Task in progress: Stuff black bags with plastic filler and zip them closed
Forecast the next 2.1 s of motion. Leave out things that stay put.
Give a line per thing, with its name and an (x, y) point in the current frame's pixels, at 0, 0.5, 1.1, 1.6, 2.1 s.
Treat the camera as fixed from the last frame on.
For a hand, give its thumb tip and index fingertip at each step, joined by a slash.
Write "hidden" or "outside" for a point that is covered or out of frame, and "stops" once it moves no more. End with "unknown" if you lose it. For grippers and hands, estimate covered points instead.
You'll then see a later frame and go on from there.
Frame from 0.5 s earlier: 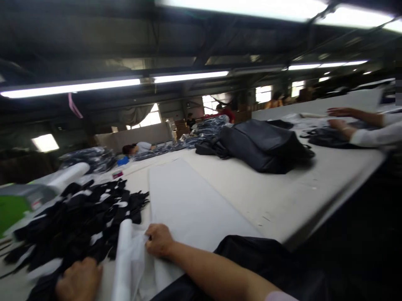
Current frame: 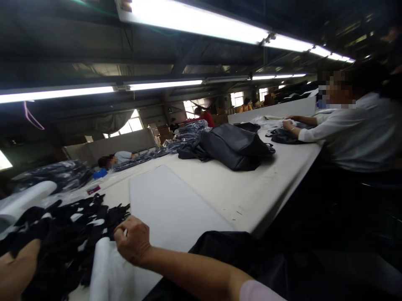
bundled black strap: hidden (145, 239) outside outside outside
piece of white plastic filler: (124, 234) (132, 217) outside outside outside
right hand: (115, 235)/(111, 237) (137, 207)/(134, 212) outside outside outside

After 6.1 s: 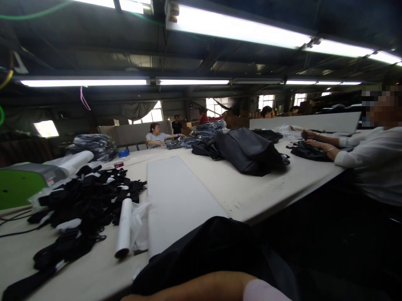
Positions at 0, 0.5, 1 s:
black bag: (210, 255) (210, 255) outside

